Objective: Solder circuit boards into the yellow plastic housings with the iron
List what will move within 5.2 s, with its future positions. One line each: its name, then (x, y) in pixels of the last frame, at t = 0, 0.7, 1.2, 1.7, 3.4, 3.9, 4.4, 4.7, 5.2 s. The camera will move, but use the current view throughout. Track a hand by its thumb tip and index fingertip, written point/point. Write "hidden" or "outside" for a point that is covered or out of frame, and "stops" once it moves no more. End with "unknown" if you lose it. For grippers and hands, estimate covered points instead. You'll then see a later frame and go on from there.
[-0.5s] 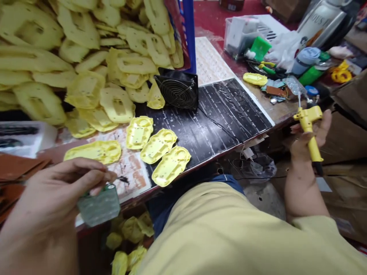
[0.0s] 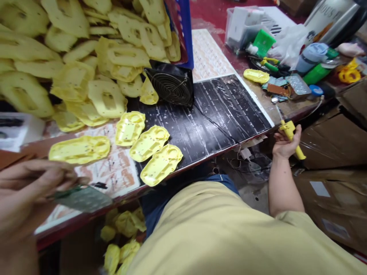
yellow soldering iron: (290, 135) (192, 145) (179, 149) (213, 148) (211, 167) hidden hidden hidden (210, 153)
green and brown circuit board: (79, 201) (80, 197) (118, 185) hidden hidden hidden hidden hidden hidden
right hand: (297, 132)/(294, 124) (186, 169)/(183, 160) (171, 172)/(163, 164) (207, 149)/(211, 134) (206, 173)/(207, 173) unknown

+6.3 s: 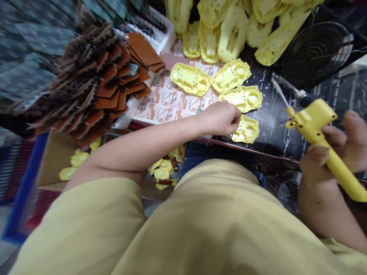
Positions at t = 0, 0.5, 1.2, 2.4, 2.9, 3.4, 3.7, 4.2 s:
yellow soldering iron: (319, 136) (327, 145) (266, 103) (267, 98) (268, 103) (324, 108) (323, 129) (303, 134)
yellow plastic housing: (241, 99) (241, 99) (241, 99) (237, 101) (243, 100) (249, 107) stops
green and brown circuit board: (201, 112) (200, 111) (209, 122) stops
left hand: (229, 124)/(233, 129) (231, 125)/(233, 129) (210, 81)/(217, 87) outside (234, 87)/(232, 89) (234, 99)/(237, 104) (236, 104)/(239, 108) (237, 107)/(238, 111)
right hand: (301, 145)/(341, 117) (323, 148)/(350, 125) (252, 114)/(250, 111) (250, 111)/(249, 107) (250, 114)/(249, 109) (289, 124)/(292, 109) (302, 140)/(326, 108) (287, 138)/(293, 136)

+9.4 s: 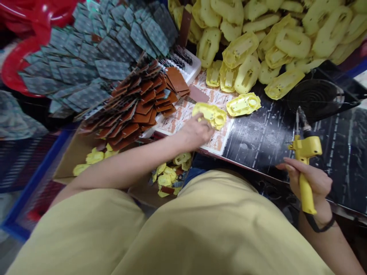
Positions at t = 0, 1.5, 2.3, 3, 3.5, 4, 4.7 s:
yellow soldering iron: (305, 159) (285, 132) (271, 143) (299, 159) (304, 178) (296, 174) (309, 176)
yellow plastic housing: (209, 115) (249, 143) stops
green and brown circuit board: hidden (219, 96) (239, 149) (220, 153) hidden hidden hidden
left hand: (208, 125)/(210, 127) (222, 92)/(221, 91) (246, 130)/(239, 134) (241, 137)/(241, 138) stops
right hand: (281, 162)/(279, 159) (257, 143)/(266, 137) (244, 155)/(249, 152) (270, 158)/(272, 154) (286, 178)/(297, 175) (288, 178)/(289, 178) (292, 175)/(305, 166)

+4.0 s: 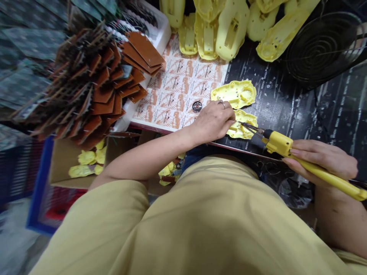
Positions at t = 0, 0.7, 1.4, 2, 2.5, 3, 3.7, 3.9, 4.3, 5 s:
yellow soldering iron: (294, 153) (310, 154) (293, 162) (302, 163) (300, 136) (297, 105) (267, 82) (278, 88) (313, 57) (282, 109)
green and brown circuit board: hidden hidden hidden hidden hidden hidden hidden hidden (227, 75) (224, 117)
left hand: (230, 119)/(232, 121) (230, 119)/(231, 122) (232, 124)/(230, 129) (231, 122)/(230, 127) (198, 81)/(199, 88) (140, 15)/(147, 31) outside outside (230, 67)/(222, 79) (242, 88)/(233, 95)
right hand: (285, 159)/(286, 158) (290, 155)/(305, 143) (280, 165)/(286, 166) (292, 167)/(294, 167) unknown

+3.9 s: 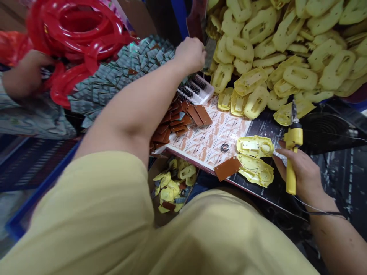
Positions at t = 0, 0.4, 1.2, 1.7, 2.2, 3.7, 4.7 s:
yellow soldering iron: (292, 149) (318, 143) (298, 168) (286, 146) (363, 213) (312, 207) (320, 204)
yellow plastic housing: (255, 146) (255, 146) (255, 146) (262, 155) (266, 160) stops
green and brown circuit board: hidden (254, 133) (250, 164) (227, 155) hidden (226, 149) (226, 149)
left hand: (214, 61)/(208, 61) (256, 128)/(250, 136) (268, 149)/(259, 150) (247, 150)/(251, 152) (257, 153)/(258, 154) stops
right hand: (273, 155)/(272, 151) (271, 157)/(279, 150) (265, 172)/(270, 164) (267, 155)/(269, 148) (333, 217)/outside (299, 203)/(309, 208) (300, 202)/(317, 199)

